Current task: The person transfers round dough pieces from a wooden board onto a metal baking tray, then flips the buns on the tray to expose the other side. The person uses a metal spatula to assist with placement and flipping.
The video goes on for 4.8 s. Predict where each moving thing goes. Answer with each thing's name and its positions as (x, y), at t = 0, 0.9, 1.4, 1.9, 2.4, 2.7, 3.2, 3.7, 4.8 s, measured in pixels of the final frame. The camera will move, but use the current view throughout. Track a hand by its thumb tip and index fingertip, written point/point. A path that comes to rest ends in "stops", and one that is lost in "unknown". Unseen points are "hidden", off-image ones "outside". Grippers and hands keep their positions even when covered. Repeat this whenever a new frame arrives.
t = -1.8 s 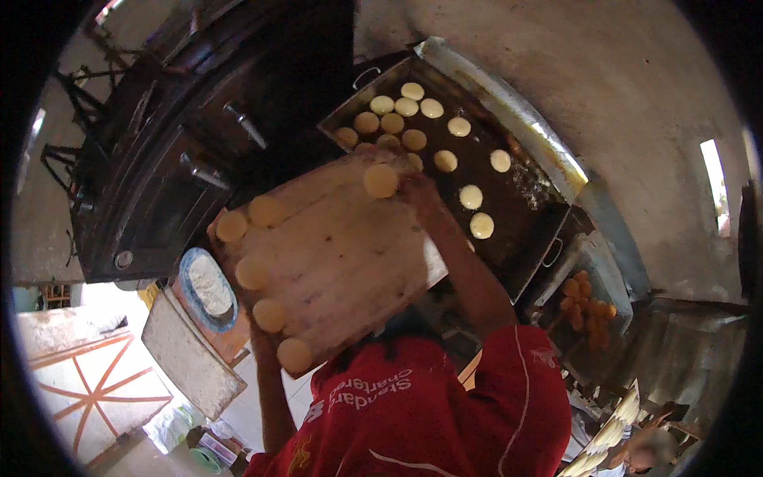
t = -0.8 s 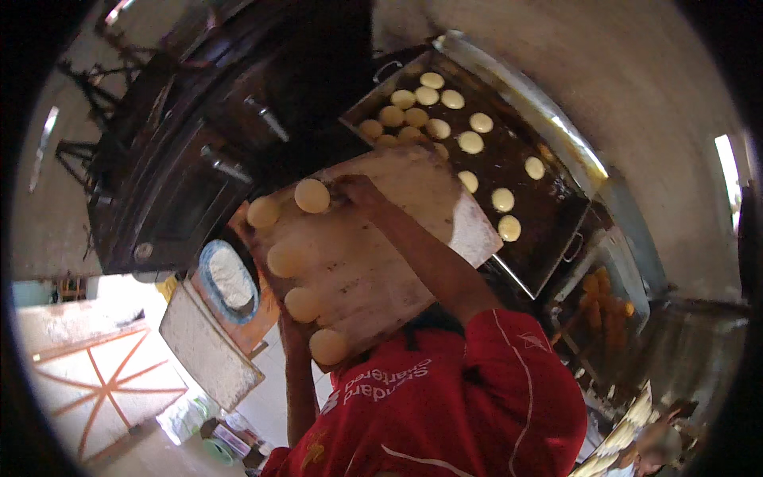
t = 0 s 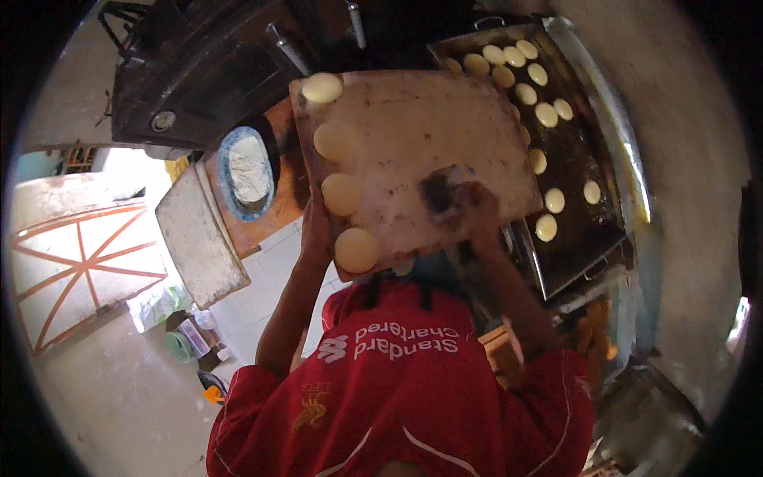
wooden board: (411, 161) (434, 160) (420, 163) (421, 161) (407, 160) (395, 171) (414, 175) (406, 167) (382, 169)
metal dough scraper: (441, 193) (439, 225) (565, 146) (396, 186) (516, 152) (559, 134) (378, 148) (549, 148) (438, 100)
round dough piece: (355, 249) (417, 231) hidden hidden hidden hidden hidden hidden hidden
round dough piece: (341, 193) (366, 191) (328, 202) (369, 198) (502, 148) hidden hidden hidden hidden
round dough piece: (335, 141) (357, 133) (322, 150) (357, 142) (316, 159) (299, 166) (353, 154) (536, 150) hidden
round dough piece: (322, 87) (343, 76) (316, 94) (334, 88) (304, 105) (284, 109) (328, 95) (293, 110) (419, 89)
left hand: (318, 189)/(337, 179) (349, 186)/(355, 177) (309, 199)/(326, 194) (326, 191)/(360, 188) (307, 205)/(318, 197) (304, 219)/(310, 213) (362, 215)/(357, 206) (304, 216)/(303, 203) (293, 233)/(294, 217)
right hand: (466, 190)/(466, 185) (448, 219)/(443, 215) (566, 145)/(567, 150) (401, 185)/(401, 180) (518, 154)/(517, 151) (556, 141)/(560, 146) (382, 142)/(381, 139) (550, 147)/(552, 146) (451, 103)/(450, 96)

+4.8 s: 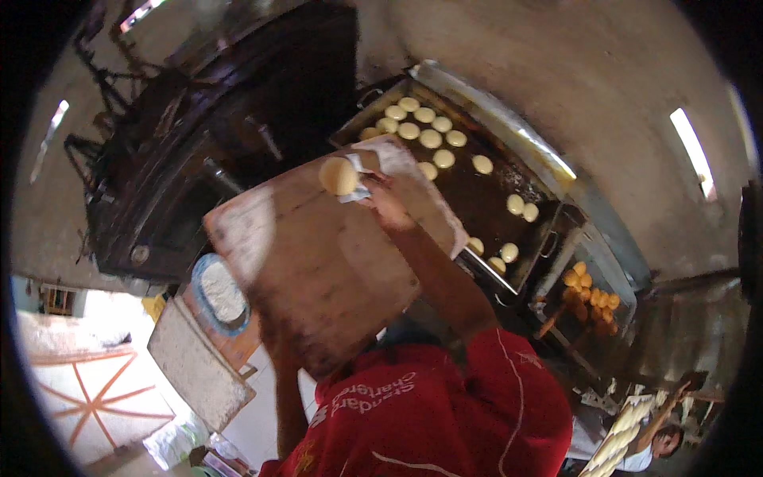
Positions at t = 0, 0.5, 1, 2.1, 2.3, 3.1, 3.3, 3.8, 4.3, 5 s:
wooden board: (334, 250) (237, 328) (209, 347) hidden hidden hidden hidden hidden hidden hidden
floured wooden board: hidden hidden hidden (485, 375) (484, 375) (473, 342) (438, 312) (388, 275) (395, 262) (388, 265)
metal dough scraper: (355, 179) (446, 160) (359, 226) (373, 397) (382, 398) (492, 431) (486, 376) (490, 331) (488, 188) (484, 171)
round dough piece: hidden hidden hidden hidden hidden (594, 360) (557, 311) (471, 218) (473, 205) (495, 169)
round dough piece: hidden hidden hidden hidden hidden (585, 339) (539, 294) (480, 251) (508, 227) (510, 195)
round dough piece: hidden hidden hidden hidden hidden (570, 388) (537, 334) (481, 272) (476, 274) (468, 261)
round dough piece: hidden hidden hidden hidden hidden (557, 420) (533, 364) (487, 302) (480, 307) (479, 290)
round dough piece: hidden hidden hidden hidden hidden (531, 419) (508, 366) (459, 307) (450, 314) (453, 302)
round dough piece: hidden hidden hidden hidden hidden (546, 382) (512, 334) (454, 276) (446, 279) (441, 272)
round dough piece: hidden hidden hidden hidden hidden (574, 297) (519, 256) (438, 212) (440, 206) (419, 203)
round dough piece: hidden hidden hidden hidden hidden (561, 340) (516, 295) (446, 242) (442, 241) (428, 236)
round dough piece: hidden hidden hidden hidden hidden (545, 286) (488, 251) (411, 214) (409, 207) (390, 209)
round dough piece: hidden hidden hidden hidden hidden (526, 332) (480, 294) (412, 248) (406, 245) (395, 248)
round dough piece: hidden hidden hidden hidden hidden (511, 381) (478, 338) (423, 286) (411, 288) (410, 288)
round dough piece: hidden hidden hidden hidden hidden (494, 422) (475, 375) (431, 322) (415, 325) (424, 321)
round dough piece: hidden hidden hidden hidden hidden (455, 413) (437, 375) (396, 329) (379, 327) (390, 331)
round dough piece: hidden hidden hidden hidden hidden (467, 372) (437, 339) (385, 295) (372, 289) (375, 297)
round dough piece: hidden hidden hidden hidden hidden (488, 312) (442, 284) (377, 246) (371, 240) (362, 250)
round dough piece: hidden hidden hidden hidden hidden (495, 266) (438, 245) (367, 218) (367, 206) (349, 217)
round dough piece: hidden hidden hidden hidden hidden (406, 406) (392, 380) (356, 338) (340, 329) (355, 343)
round dough piece: hidden hidden hidden hidden hidden (414, 367) (390, 345) (346, 305) (335, 294) (340, 311)
round dough piece: hidden hidden hidden hidden hidden (434, 300) (391, 283) (338, 255) (334, 242) (325, 259)
left hand: (281, 324)/(277, 312) (225, 411)/(225, 401) (230, 377)/(229, 379) (449, 338)/(467, 343) (451, 359)/(468, 355) (358, 314)/(371, 304) (330, 308)/(340, 302) (298, 284)/(310, 280) (291, 267)/(301, 265) (290, 293)/(299, 289)
right hand: (366, 178)/(363, 173) (445, 167)/(451, 165) (350, 239)/(353, 235) (368, 403)/(371, 403) (379, 405)/(384, 403) (492, 438)/(501, 419) (484, 389)/(482, 379) (493, 340)/(491, 337) (494, 182)/(493, 180) (490, 171)/(491, 174)

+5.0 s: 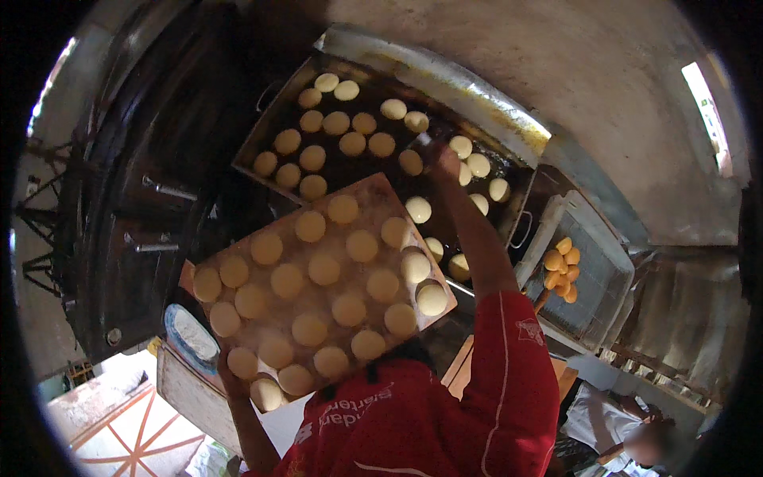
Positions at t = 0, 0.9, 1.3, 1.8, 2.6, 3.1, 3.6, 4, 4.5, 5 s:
floured wooden board: (320, 290) (313, 295) (311, 276) (306, 276) (300, 276) (298, 274) (293, 269) (293, 277) (289, 285) (289, 285)
metal dough scraper: (423, 147) (418, 176) (440, 189) (409, 218) (415, 232) (426, 179) (403, 256) (422, 191) (375, 221) (407, 188)
round dough piece: (410, 161) (382, 168) (382, 168) (382, 168) hidden hidden hidden hidden hidden hidden
round dough piece: (395, 231) (378, 224) (378, 224) hidden hidden hidden hidden hidden hidden hidden
round dough piece: (415, 266) (404, 265) (408, 234) (401, 230) hidden hidden hidden hidden hidden hidden
round dough piece: (432, 299) (423, 298) (430, 264) (420, 263) (413, 254) (413, 188) hidden hidden hidden hidden
round dough piece: (401, 318) (392, 320) (402, 283) (391, 281) (384, 277) (378, 282) (387, 265) (412, 199) (388, 182) hidden
round dough piece: (383, 285) (372, 286) (379, 251) (370, 250) (359, 247) (352, 252) (361, 236) (346, 252) (351, 251) (396, 196)
round dough piece: (343, 209) (325, 211) (332, 187) (322, 187) (310, 185) (303, 189) (308, 180) (294, 191) (295, 192) (291, 199)
round dough piece: (361, 246) (347, 248) (355, 216) (345, 217) (333, 214) (325, 218) (333, 206) (317, 220) (321, 220) (317, 229)
round dough piece: (310, 225) (294, 231) (302, 203) (293, 205) (281, 205) (274, 210) (280, 198) (266, 215) (268, 216) (263, 224)
round dough piece: (324, 268) (311, 274) (321, 240) (311, 241) (298, 239) (292, 246) (301, 230) (286, 248) (291, 250) (286, 260)
round dough piece: (348, 310) (338, 313) (349, 276) (339, 277) (329, 275) (323, 282) (333, 265) (317, 284) (326, 282) (319, 294)
round dough piece: (368, 345) (360, 347) (372, 311) (364, 312) (355, 309) (350, 315) (359, 297) (345, 316) (354, 313) (346, 326)
round dough piece: (331, 361) (324, 366) (338, 331) (328, 334) (320, 330) (316, 337) (325, 320) (311, 339) (323, 338) (314, 350)
round dough piece: (310, 328) (300, 335) (313, 299) (303, 301) (293, 299) (288, 308) (297, 291) (284, 311) (294, 311) (285, 322)
round dough piece: (287, 280) (275, 288) (286, 255) (275, 255) (265, 257) (259, 266) (267, 249) (254, 268) (261, 270) (254, 280)
round dough piece: (266, 248) (252, 257) (262, 228) (252, 229) (242, 231) (236, 239) (243, 225) (230, 244) (233, 248) (228, 255)
round dough piece: (296, 379) (289, 387) (302, 354) (293, 359) (286, 356) (284, 364) (292, 347) (282, 366) (293, 366) (285, 378)
round dough piece: (275, 349) (269, 358) (279, 327) (269, 330) (263, 329) (260, 339) (267, 321) (257, 340) (266, 342) (260, 351)
round dough piece: (250, 301) (241, 310) (251, 280) (240, 282) (233, 284) (228, 294) (235, 277) (225, 298) (231, 300) (226, 309)
left hand: (222, 346)/(234, 336) (215, 357)/(230, 345) (225, 333)/(235, 322) (218, 334)/(228, 322) (213, 340)/(222, 327) (211, 346)/(222, 333) (216, 333)/(226, 320) (212, 350)/(220, 338) (217, 356)/(224, 344) (212, 362)/(219, 348)
right hand: (431, 146)/(434, 148) (429, 178)/(431, 171) (454, 182)/(452, 182) (416, 214)/(415, 211) (425, 228)/(425, 225) (438, 174)/(439, 175) (408, 246)/(409, 241) (426, 196)/(425, 192) (386, 212)/(389, 204) (411, 187)/(410, 185)

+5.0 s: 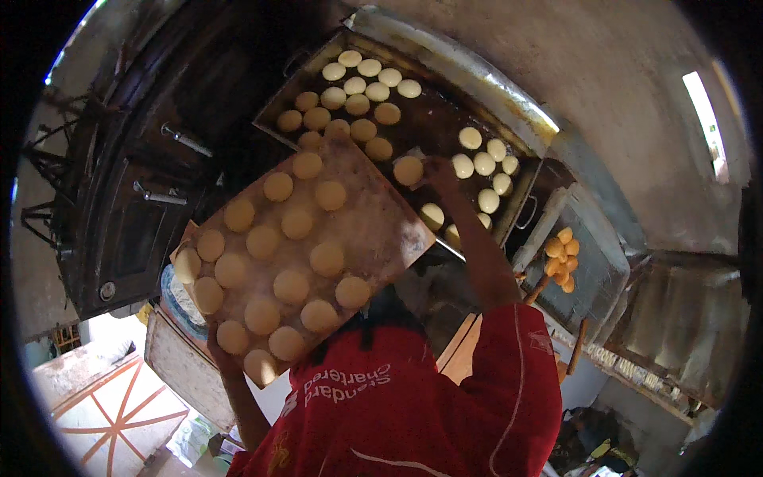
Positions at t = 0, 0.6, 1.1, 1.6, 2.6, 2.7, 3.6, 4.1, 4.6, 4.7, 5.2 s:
floured wooden board: (298, 248) (294, 260) (301, 256) (292, 265) (292, 271) (292, 268) (299, 260) (286, 259) (295, 250) (295, 250) (292, 244)
metal dough scraper: (418, 163) (342, 156) (432, 146) (340, 151) (315, 161) (309, 169) (384, 134) (345, 188) (419, 130) (374, 174) (386, 182)
round dough piece: (308, 165) (312, 167) (420, 152) (417, 158) hidden hidden hidden hidden hidden hidden hidden
round dough piece: (330, 194) (336, 196) (310, 172) (314, 172) hidden hidden hidden hidden hidden hidden hidden
round dough piece: (278, 186) (284, 188) (280, 194) (287, 193) (286, 195) (295, 190) hidden hidden hidden hidden hidden
round dough piece: (297, 223) (305, 224) (298, 233) (309, 230) (308, 232) (311, 229) (301, 231) (328, 190) hidden hidden hidden
round dough piece: (327, 259) (337, 258) (328, 269) (340, 266) (339, 267) (344, 265) (332, 264) (337, 248) (327, 252) (329, 244) (370, 185)
round dough piece: (352, 292) (364, 291) (353, 303) (365, 297) (366, 299) (369, 296) (359, 295) (363, 280) (354, 283) (357, 275) (355, 267)
round dough piece: (318, 316) (331, 316) (318, 325) (332, 321) (333, 323) (337, 320) (328, 320) (331, 304) (324, 309) (325, 302) (323, 292)
round dough piece: (291, 286) (302, 286) (292, 296) (305, 292) (306, 294) (310, 291) (299, 292) (303, 275) (293, 281) (297, 273) (294, 265)
round dough piece: (262, 241) (271, 242) (263, 250) (274, 248) (274, 251) (278, 246) (267, 248) (272, 233) (262, 239) (265, 232) (263, 224)
round dough piece: (286, 343) (299, 343) (285, 350) (300, 347) (302, 351) (305, 348) (297, 348) (300, 333) (292, 339) (296, 332) (293, 323)
round dough piece: (262, 315) (273, 317) (262, 324) (276, 322) (277, 325) (280, 321) (271, 323) (275, 308) (266, 313) (268, 306) (266, 297)
round dough piece: (231, 270) (240, 272) (233, 277) (242, 276) (244, 280) (247, 275) (238, 278) (240, 263) (231, 271) (234, 263) (231, 254)
left hand: (211, 324)/(220, 310) (217, 327)/(227, 314) (211, 329)/(220, 313) (221, 330)/(230, 317) (221, 336)/(232, 326) (223, 331)/(235, 322) (216, 333)/(225, 319) (221, 320)/(228, 305) (213, 326)/(220, 311) (215, 319)/(223, 304) (211, 313)/(220, 298)
right hand: (423, 163)/(422, 162) (359, 180)/(362, 172) (427, 150)/(432, 143) (340, 148)/(341, 145) (325, 158)/(330, 150) (314, 170)/(317, 161) (395, 134)/(400, 130) (347, 182)/(345, 182) (419, 143)/(424, 140) (392, 168)/(394, 162) (386, 182)/(387, 177)

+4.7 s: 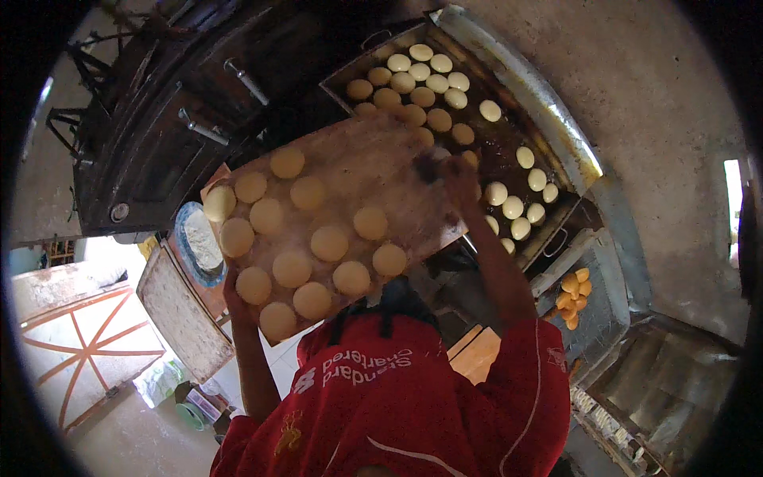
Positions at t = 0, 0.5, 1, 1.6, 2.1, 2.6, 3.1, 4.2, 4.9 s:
floured wooden board: (334, 218) (332, 212) (331, 210) (332, 209) (326, 206) (337, 199) (321, 211) (322, 220) (329, 221)
metal dough scraper: (429, 166) (437, 177) (482, 154) (450, 185) (443, 176) (423, 215) (491, 143) (465, 138) (342, 185)
round dough piece: (370, 222) (422, 175) hidden hidden hidden hidden hidden hidden hidden
round dough piece: (389, 259) (389, 251) (386, 251) (436, 187) hidden hidden hidden hidden hidden
round dough piece: (351, 278) (350, 268) (347, 270) (347, 263) (354, 257) (403, 212) hidden hidden hidden
round dough piece: (329, 242) (328, 233) (325, 235) (325, 229) (329, 224) (339, 213) (321, 233) hidden hidden
round dough piece: (308, 193) (308, 184) (302, 187) (301, 180) (304, 177) (317, 167) (296, 186) (299, 198) (318, 188)
round dough piece: (287, 162) (287, 155) (283, 158) (282, 152) (282, 151) (295, 140) (276, 157) (276, 167) (292, 158)
round dough piece: (312, 301) (311, 291) (309, 294) (310, 288) (316, 283) (323, 271) (307, 292) (311, 305) (325, 300)
round dough piece: (291, 268) (290, 258) (288, 262) (288, 256) (293, 252) (301, 240) (284, 261) (288, 274) (304, 266)
round dough piece: (267, 216) (266, 206) (263, 212) (262, 205) (265, 203) (276, 190) (258, 210) (260, 222) (274, 212)
left hand: (231, 267)/(244, 255) (229, 261)/(242, 248) (229, 264)/(240, 251) (227, 257)/(241, 242) (232, 252)/(245, 239) (239, 245)/(250, 230) (229, 269)/(235, 253) (225, 277)/(240, 265) (234, 268)/(247, 260)
right hand: (448, 165)/(451, 160) (438, 177)/(439, 172) (491, 161)/(492, 160) (453, 194)/(455, 187) (467, 179)/(468, 179) (425, 212)/(421, 211) (494, 150)/(497, 154) (466, 145)/(468, 152) (357, 173)/(361, 166)

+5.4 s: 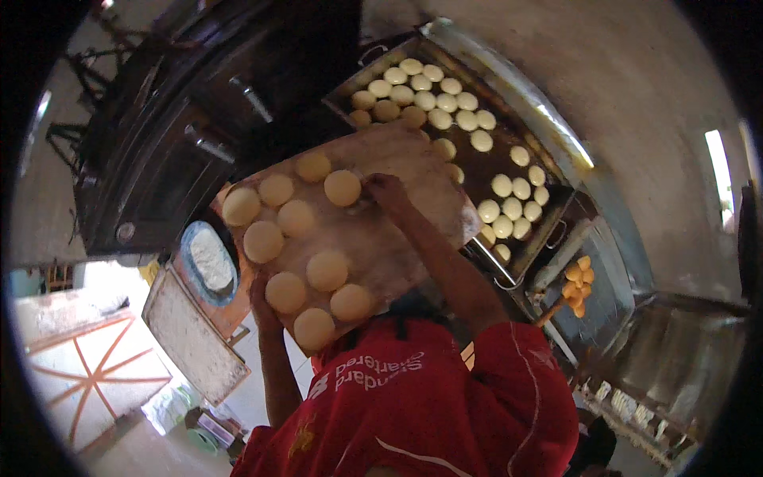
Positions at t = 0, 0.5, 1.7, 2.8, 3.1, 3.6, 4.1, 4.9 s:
floured wooden board: (348, 229) (348, 234) (349, 228) (352, 210) (350, 215) (350, 217) (351, 216) (336, 229)
metal dough scraper: (361, 190) (488, 154) (507, 166) (463, 211) (510, 170) (364, 237) (464, 193) (323, 203)
round dough piece: (312, 167) (298, 183) hidden hidden hidden hidden hidden hidden
round dough piece: (351, 302) (328, 320) (330, 311) (446, 207) hidden hidden hidden hidden
round dough piece: (327, 271) (306, 289) (309, 277) (317, 255) (310, 262) (344, 248) (447, 189) hidden
round dough piece: (296, 218) (279, 237) (285, 224) (291, 206) (285, 213) (308, 200) (283, 211) (302, 213)
left hand: (258, 278)/(269, 272) (247, 287)/(259, 279) (246, 278)/(261, 267) (255, 257)/(269, 246) (253, 263)/(263, 250) (271, 259)/(284, 257) (245, 266)/(261, 256) (266, 275)/(276, 271)
right hand: (365, 184)/(363, 182) (487, 159)/(495, 160) (498, 167)/(503, 165) (466, 206)/(462, 207) (517, 170)/(521, 173) (373, 226)/(376, 223) (465, 194)/(461, 194) (341, 191)/(346, 184)

